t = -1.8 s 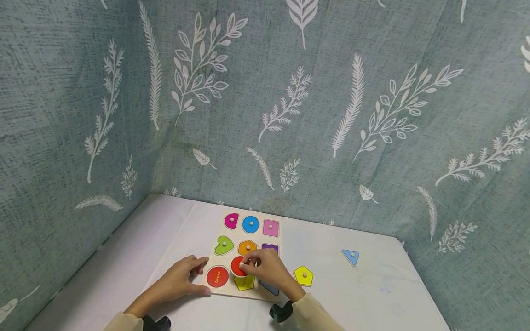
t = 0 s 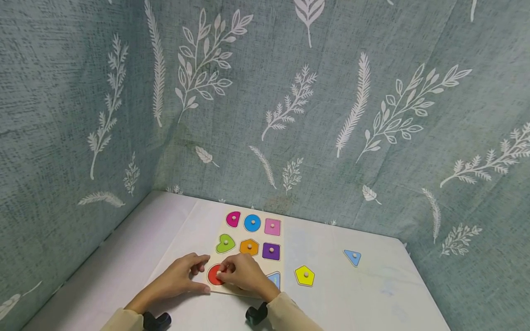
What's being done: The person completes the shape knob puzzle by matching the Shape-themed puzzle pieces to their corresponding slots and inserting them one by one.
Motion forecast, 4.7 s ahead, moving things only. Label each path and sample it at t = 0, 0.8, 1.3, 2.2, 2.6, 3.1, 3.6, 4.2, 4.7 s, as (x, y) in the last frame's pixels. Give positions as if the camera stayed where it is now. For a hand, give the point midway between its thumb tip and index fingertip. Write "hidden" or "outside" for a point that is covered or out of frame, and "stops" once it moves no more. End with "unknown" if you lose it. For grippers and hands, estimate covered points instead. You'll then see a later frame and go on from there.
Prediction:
yellow pentagon puzzle piece: (305, 276) (305, 276) (305, 276) (305, 275) (305, 275) (305, 275) (303, 273) (294, 271) (284, 271)
right hand: (213, 275) (248, 268) (283, 271) (299, 272) (299, 273) (299, 273) (298, 272) (289, 270) (279, 269)

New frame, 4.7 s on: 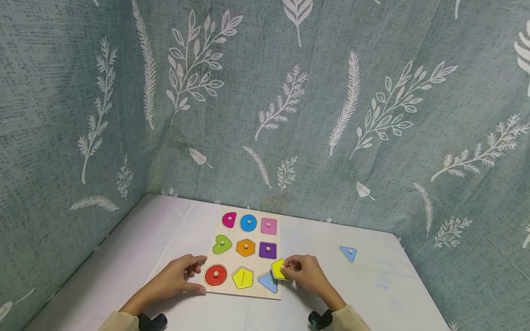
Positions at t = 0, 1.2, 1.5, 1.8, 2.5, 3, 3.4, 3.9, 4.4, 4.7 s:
yellow pentagon puzzle piece: (281, 269) (245, 276) stops
right hand: (276, 268) (241, 275) (237, 276) (237, 277) (237, 278) (237, 279) (238, 279) (235, 277) (243, 275) (256, 271)

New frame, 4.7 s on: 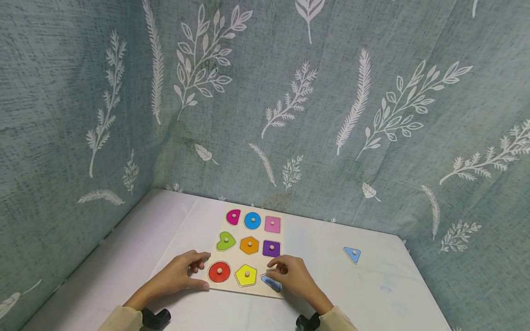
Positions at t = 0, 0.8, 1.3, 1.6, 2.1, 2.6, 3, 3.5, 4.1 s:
light blue triangle puzzle piece: (353, 253) (353, 253) (353, 253) (352, 253) (352, 253) (352, 254) (350, 254) (336, 258) (318, 265)
right hand: (260, 270) (324, 255) (345, 255) (347, 254) (347, 253) (347, 253) (345, 253) (331, 256) (312, 262)

